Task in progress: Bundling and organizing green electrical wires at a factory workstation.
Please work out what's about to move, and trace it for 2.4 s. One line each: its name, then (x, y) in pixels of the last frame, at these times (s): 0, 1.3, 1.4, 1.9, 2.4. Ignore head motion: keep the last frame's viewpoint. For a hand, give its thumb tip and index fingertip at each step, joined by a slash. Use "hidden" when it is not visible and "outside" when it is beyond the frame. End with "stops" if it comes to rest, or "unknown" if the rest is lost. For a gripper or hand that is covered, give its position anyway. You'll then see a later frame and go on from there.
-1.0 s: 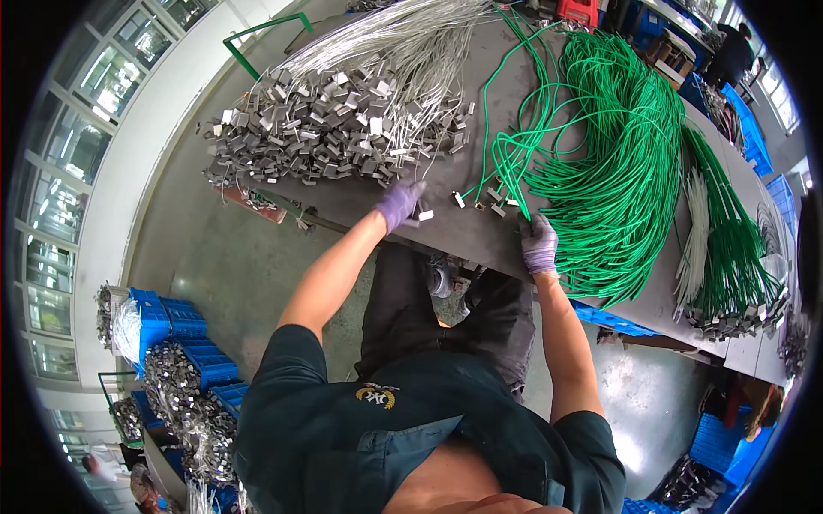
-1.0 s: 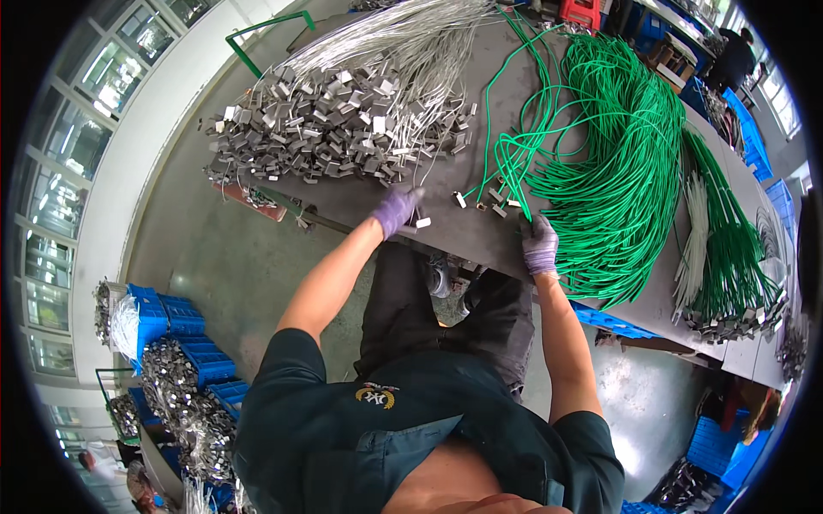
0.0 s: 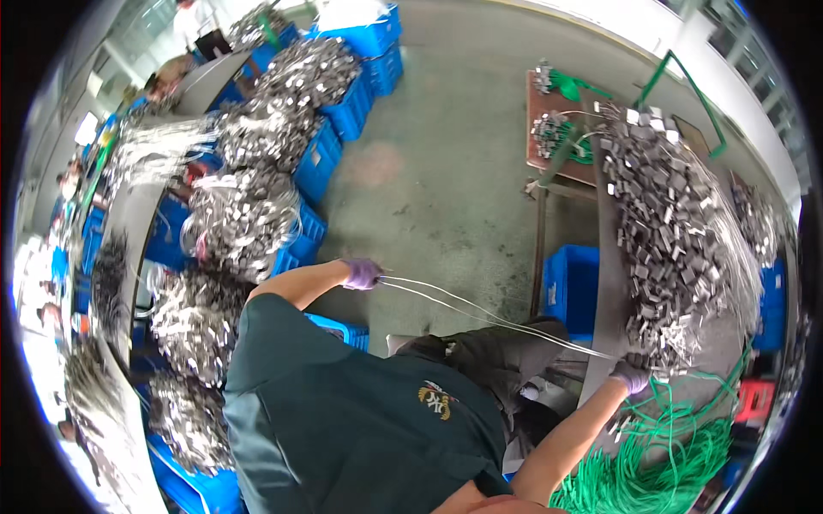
white wire pair with metal end piece: (489, 316) (591, 350) (596, 361) stops
small bunch of green wires: (666, 406) (691, 382) (697, 392) (710, 402) (709, 404)
left hand: (374, 282)/(373, 281) (477, 328)/(471, 327) (478, 333)/(475, 331) (472, 324)/(464, 326) (472, 318)/(462, 322)
right hand: (649, 358)/(649, 359) (664, 366)/(657, 360) (675, 378)/(667, 373) (694, 396)/(690, 387) (692, 398)/(689, 388)

